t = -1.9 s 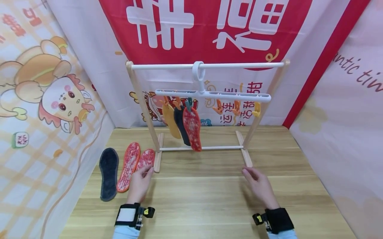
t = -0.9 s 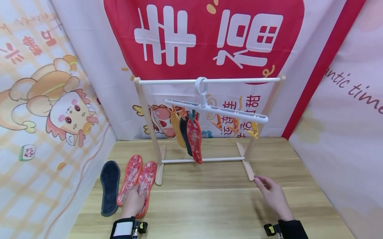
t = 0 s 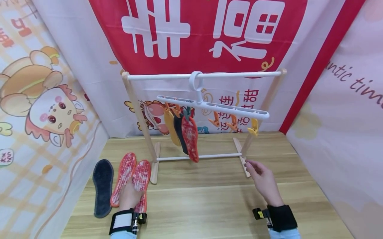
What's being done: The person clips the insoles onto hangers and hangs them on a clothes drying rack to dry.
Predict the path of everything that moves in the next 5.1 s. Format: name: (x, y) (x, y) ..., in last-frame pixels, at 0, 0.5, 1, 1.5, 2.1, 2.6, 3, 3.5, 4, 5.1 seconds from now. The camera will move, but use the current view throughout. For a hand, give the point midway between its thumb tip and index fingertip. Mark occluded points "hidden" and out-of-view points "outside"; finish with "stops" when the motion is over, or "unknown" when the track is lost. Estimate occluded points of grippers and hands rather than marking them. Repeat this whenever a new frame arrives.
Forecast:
red patterned insole: (141, 184) (139, 191) (140, 185) (157, 182) (174, 181) (183, 176) (192, 171) (200, 161) (205, 153) (212, 150)
left hand: (135, 183) (130, 183) (134, 179) (149, 176) (165, 168) (174, 162) (182, 157) (189, 150) (195, 144) (200, 140)
right hand: (243, 161) (234, 149) (221, 136) (211, 121) (209, 112) (206, 112) (205, 112) (205, 111) (206, 110) (209, 109)

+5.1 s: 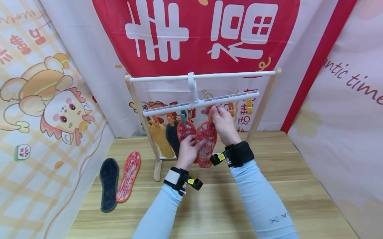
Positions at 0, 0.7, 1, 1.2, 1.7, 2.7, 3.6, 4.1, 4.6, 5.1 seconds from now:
red patterned insole: (206, 143) (208, 142) (209, 141) (209, 141) (210, 140) (214, 136) (213, 135) stops
left hand: (200, 138) (201, 136) (202, 135) (203, 134) (203, 133) (205, 134) (203, 139) (197, 147) (168, 167) (133, 176)
right hand: (207, 107) (207, 107) (207, 107) (208, 107) (207, 107) (211, 106) (218, 122) (230, 142) (239, 163) (243, 174)

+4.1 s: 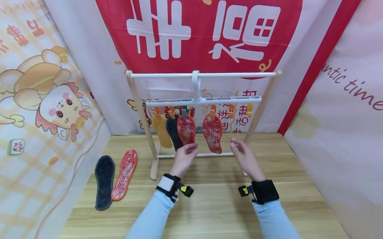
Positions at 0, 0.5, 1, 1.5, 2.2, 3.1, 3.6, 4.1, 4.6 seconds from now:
red patterned insole: (124, 175) (124, 175) (124, 175) (124, 175) (128, 172) (131, 169) (131, 171) (140, 161) (159, 165)
left hand: (195, 146) (166, 166) (130, 174) (124, 178) (123, 163) (126, 159) (127, 155) (132, 149) (151, 156)
right hand: (228, 142) (237, 164) (240, 175) (240, 181) (242, 184) (246, 183) (246, 180) (244, 169) (238, 148)

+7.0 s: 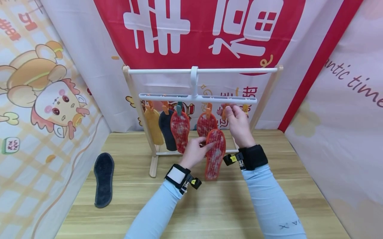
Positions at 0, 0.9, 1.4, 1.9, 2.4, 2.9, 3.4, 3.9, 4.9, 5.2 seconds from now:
red patterned insole: (215, 153) (221, 147) (222, 145) (223, 143) (223, 141) (224, 141) (225, 140) (227, 137) (219, 143) (219, 143)
left hand: (210, 142) (216, 135) (217, 133) (218, 131) (219, 129) (219, 128) (217, 132) (218, 133) (210, 145) (199, 152)
right hand: (222, 106) (221, 106) (222, 106) (222, 106) (222, 106) (222, 106) (219, 107) (220, 110) (235, 133) (243, 143)

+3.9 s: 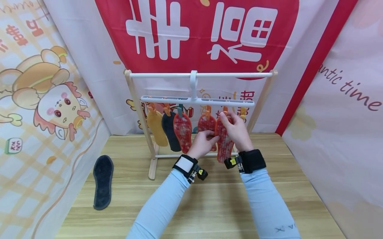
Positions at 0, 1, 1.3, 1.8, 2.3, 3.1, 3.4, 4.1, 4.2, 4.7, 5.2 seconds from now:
red patterned insole: (224, 138) (215, 143) stops
dark gray insole: (103, 183) (103, 183) (103, 183) (103, 183) (103, 183) (103, 183) (106, 178) (106, 179) (106, 180) (107, 176) (114, 165)
left hand: (216, 136) (209, 147) (198, 154) (174, 164) (138, 174) (104, 165) (99, 166) (98, 170) (98, 170) (102, 168) (108, 158)
right hand: (218, 113) (233, 136) (240, 146) (250, 161) (251, 169) (244, 175) (243, 176) (241, 178) (240, 177) (241, 175) (242, 168)

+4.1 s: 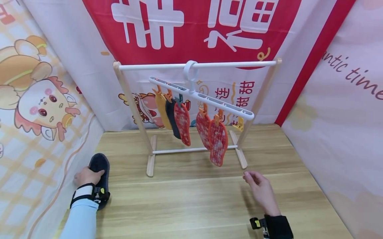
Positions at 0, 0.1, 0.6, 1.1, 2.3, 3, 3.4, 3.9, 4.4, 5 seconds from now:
dark gray insole: (102, 179) (102, 180) (103, 175) (108, 165) (152, 161) (184, 172) (193, 173) (198, 173) (209, 171) (218, 176)
left hand: (94, 169) (93, 169) (97, 167) (102, 157) (147, 161) (178, 169) (187, 170) (193, 169) (203, 166) (212, 161)
right hand: (242, 172) (241, 172) (242, 169) (243, 162) (250, 123) (240, 115) (238, 117) (238, 119) (228, 124) (233, 115)

